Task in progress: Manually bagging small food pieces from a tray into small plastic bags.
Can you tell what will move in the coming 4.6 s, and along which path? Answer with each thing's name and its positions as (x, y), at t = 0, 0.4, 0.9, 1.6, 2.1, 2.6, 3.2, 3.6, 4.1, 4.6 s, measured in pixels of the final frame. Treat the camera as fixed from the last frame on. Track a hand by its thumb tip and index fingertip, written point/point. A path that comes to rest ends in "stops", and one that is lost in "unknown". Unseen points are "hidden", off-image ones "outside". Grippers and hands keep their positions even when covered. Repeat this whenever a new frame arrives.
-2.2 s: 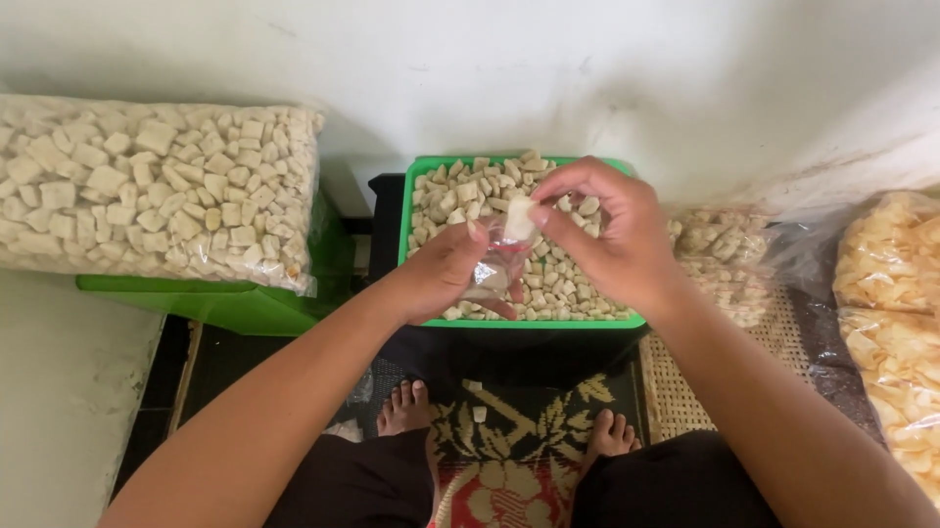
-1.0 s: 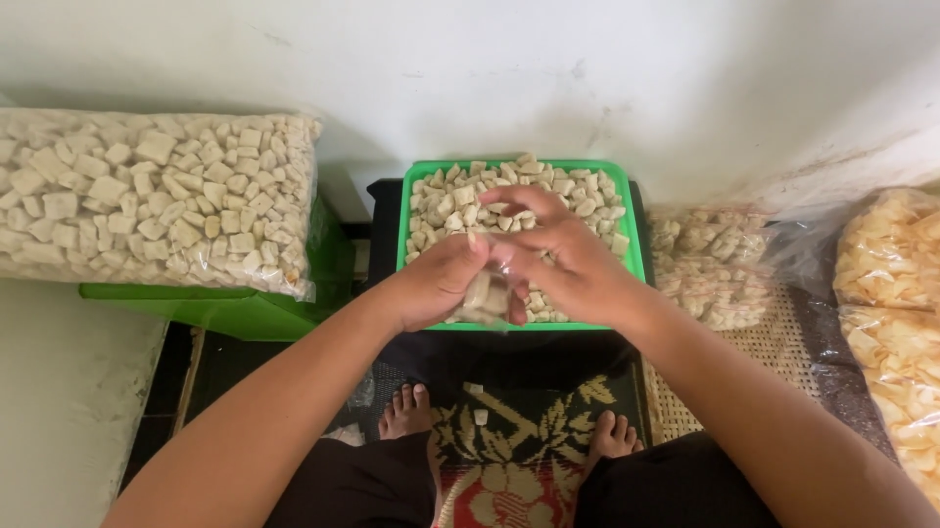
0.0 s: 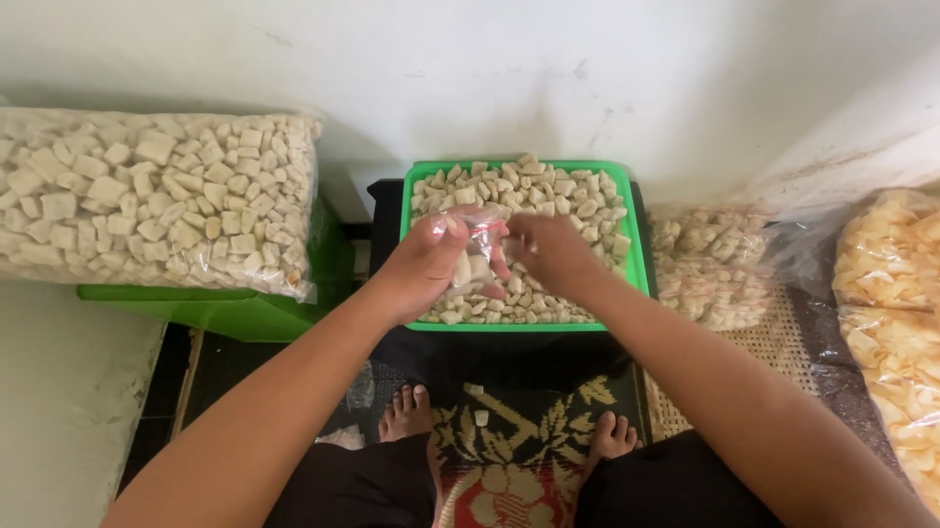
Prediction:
small clear zip bag: (473, 255) (484, 274) (485, 279) (488, 265) (476, 260) (484, 263) (483, 287) (485, 287) (495, 297) (479, 277)
left hand: (462, 205)/(502, 225) (504, 235)/(523, 245) (505, 237)/(525, 253) (480, 216)/(516, 261) (468, 215)/(510, 247) (466, 212)/(514, 255) (493, 226)/(533, 259) (501, 209)/(517, 263) (476, 210)/(507, 272) (461, 199)/(508, 242)
right hand: (512, 248)/(509, 236) (503, 239)/(505, 213) (502, 264)/(502, 260) (541, 218)/(533, 212) (585, 258)/(577, 245) (571, 216)/(570, 199) (497, 280)/(494, 264) (503, 264)/(497, 258) (494, 265)/(492, 258) (603, 257)/(611, 268)

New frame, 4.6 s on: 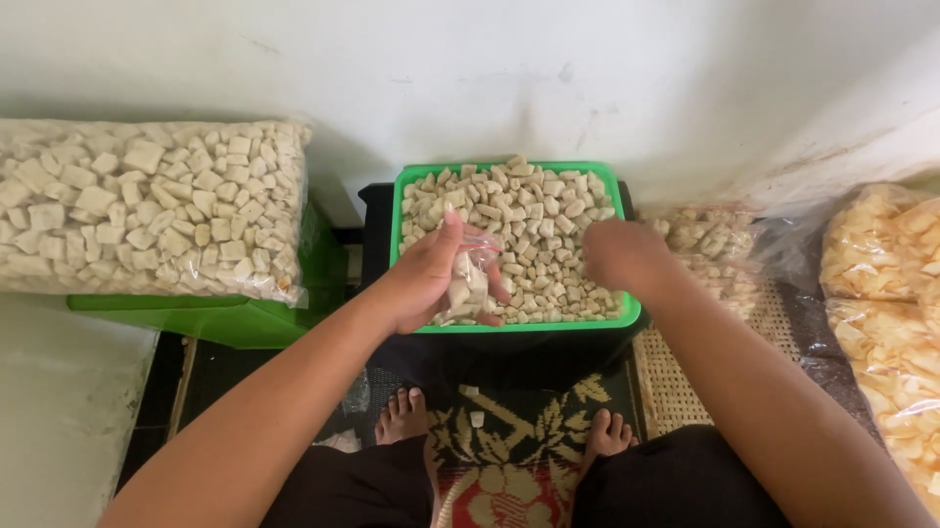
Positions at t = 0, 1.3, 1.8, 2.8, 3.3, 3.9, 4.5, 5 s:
small clear zip bag: (470, 279) (484, 286) (488, 282) (490, 260) (493, 268) (501, 265) stops
left hand: (449, 202)/(498, 244) (483, 223)/(517, 265) (476, 240)/(520, 254) (518, 263)/(526, 253) (522, 305)/(522, 260) (496, 249)/(510, 254) (498, 249)/(502, 239) (508, 254)/(503, 244)
right hand: (594, 256)/(601, 266) (488, 244)/(496, 224) (499, 235)/(486, 224) (500, 254)/(501, 252) (512, 238)/(513, 255) (518, 245)/(514, 231) (528, 247)/(525, 242) (530, 247)/(527, 245)

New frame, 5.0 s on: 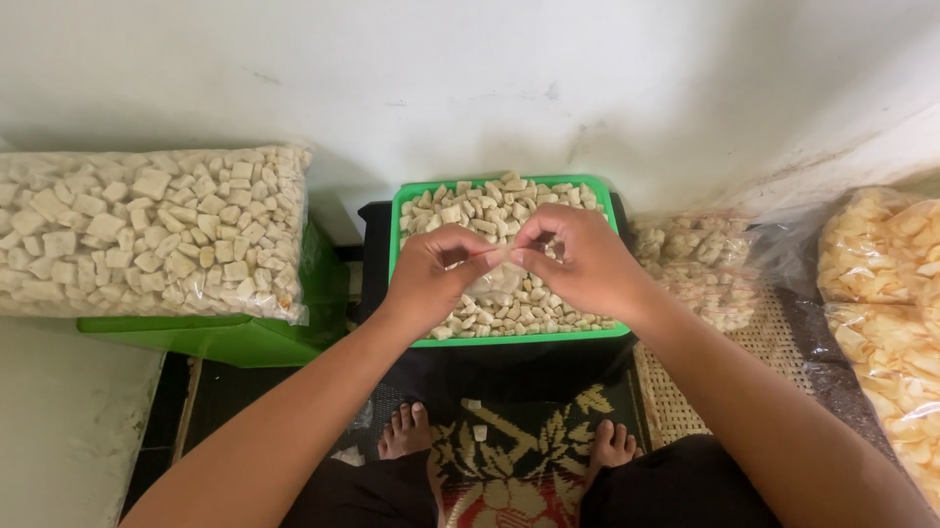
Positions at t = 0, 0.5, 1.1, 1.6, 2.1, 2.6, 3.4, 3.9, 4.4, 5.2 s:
small clear zip bag: (496, 276) (554, 268) (760, 226) (721, 289) (667, 323) (671, 315) hidden hidden hidden hidden
left hand: (498, 260)/(493, 251) (560, 247)/(550, 238) (753, 222)/(741, 211) (735, 229)/(721, 215) (604, 256)/(605, 242) (549, 261)/(551, 272) (340, 510)/(341, 467) (280, 516)/(241, 509) (279, 519)/(264, 514) (166, 496)/(134, 487)
right hand: (519, 253)/(516, 252) (581, 257)/(603, 256) (723, 257)/(762, 231) (723, 306)/(739, 292) (665, 345)/(677, 329) (675, 348)/(688, 351) (423, 492)/(402, 482) outside outside (215, 498)/(166, 469)

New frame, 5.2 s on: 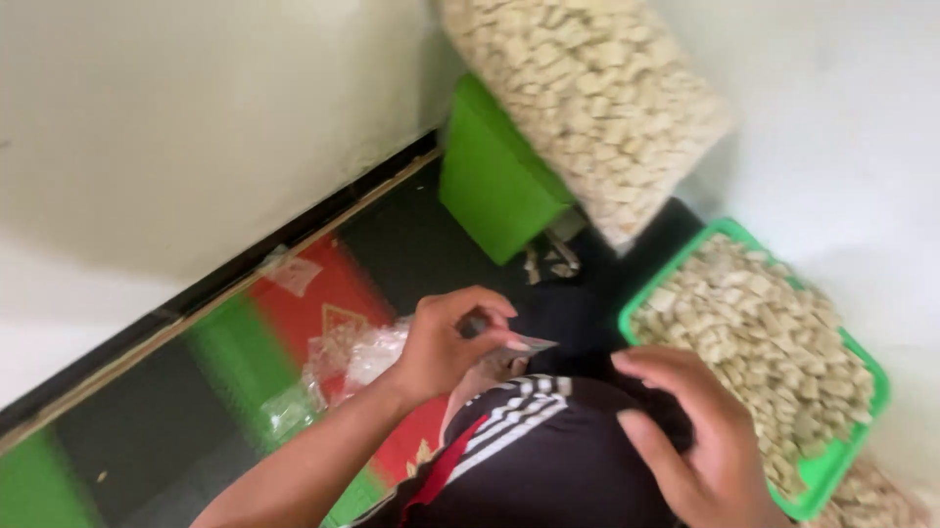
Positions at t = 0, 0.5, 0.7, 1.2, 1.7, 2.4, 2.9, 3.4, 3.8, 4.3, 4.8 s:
small clear zip bag: (526, 345) (745, 435) (755, 452) (798, 495) (911, 502) (883, 473) (862, 484) (848, 484) (808, 485) (716, 514) (783, 485)
left hand: (507, 342)/(509, 320) (720, 422)/(753, 390) (738, 441)/(791, 406) (777, 488)/(872, 472) (913, 507)/(883, 476) (870, 471)/(851, 464) (855, 479)/(841, 477) (830, 472)/(830, 469) (797, 472)/(786, 459) (718, 499)/(727, 476) outside/(789, 506)
right hand: (627, 427)/(619, 373) (765, 453)/(768, 439) (770, 477)/(776, 462) outside/(815, 524) (907, 525)/(883, 509) (886, 505)/(859, 496) (869, 500)/(843, 501) (877, 505)/(847, 501) (817, 526)/(818, 503) outside (785, 519)/(790, 506)

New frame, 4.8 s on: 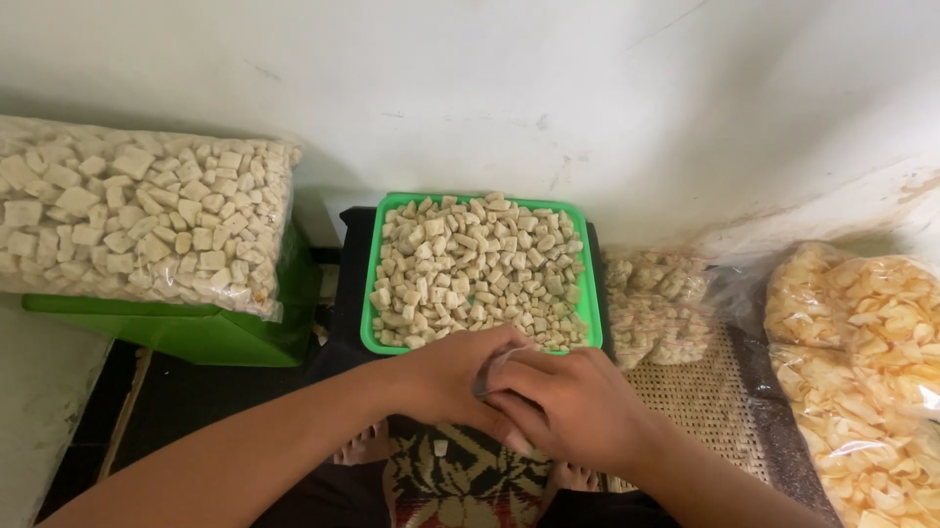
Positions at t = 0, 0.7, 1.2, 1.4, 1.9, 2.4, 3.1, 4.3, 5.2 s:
small clear zip bag: (492, 378) (471, 359) (473, 351) (473, 351) (472, 360) (469, 367) (460, 355) (464, 366) (469, 372)
beige square snack piece: hidden (473, 241) (489, 238) (513, 323) (505, 335) hidden hidden hidden hidden
left hand: (509, 445)/(525, 375) (499, 402)/(487, 360) (504, 398)/(492, 350) (508, 396)/(495, 349) (512, 401)/(503, 355) (503, 408)/(496, 367) (498, 391)/(489, 347) (510, 393)/(502, 353) (510, 382)/(499, 355)
right hand: (507, 404)/(498, 394) (483, 249)/(484, 233) (515, 242)/(507, 239) (537, 313)/(527, 314) (508, 337)/(490, 332) (514, 348)/(492, 355) (538, 325)/(541, 312) (512, 339)/(487, 327) (480, 338)/(477, 328)

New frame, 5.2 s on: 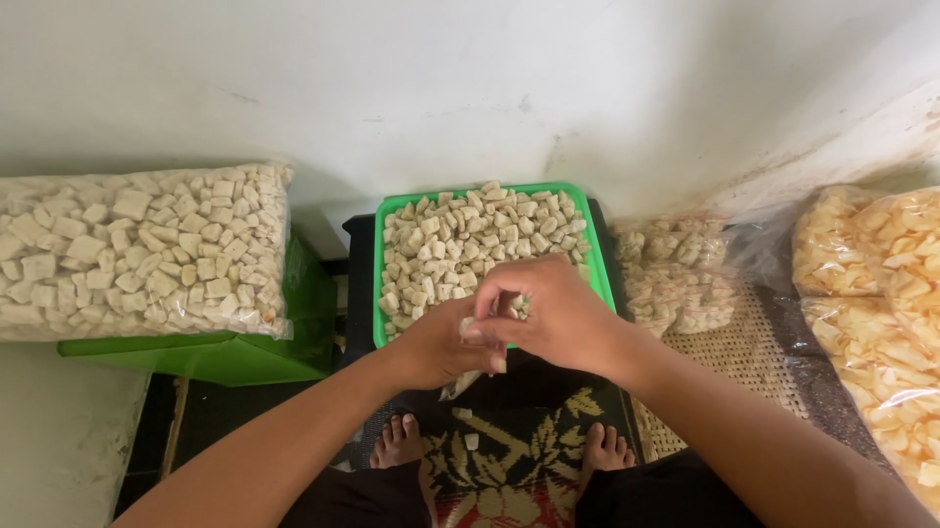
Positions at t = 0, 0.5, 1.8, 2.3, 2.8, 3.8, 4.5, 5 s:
small clear zip bag: (468, 361) (474, 337) (469, 333) (476, 341) (465, 329) (471, 324) (474, 333) (473, 318)
left hand: (511, 367)/(499, 341) (474, 275)/(501, 325) (440, 264)/(504, 291) (463, 273)/(511, 314) (446, 259)/(498, 298) (444, 262)/(502, 297) (465, 270)/(497, 294) (442, 258)/(501, 294)
right hand: (474, 327)/(470, 318) (484, 327)/(487, 333) (479, 337)/(473, 335) (483, 328)/(481, 338) (520, 243)/(509, 257) (509, 270)/(498, 261) (480, 304)/(481, 306) (508, 247)/(500, 238)

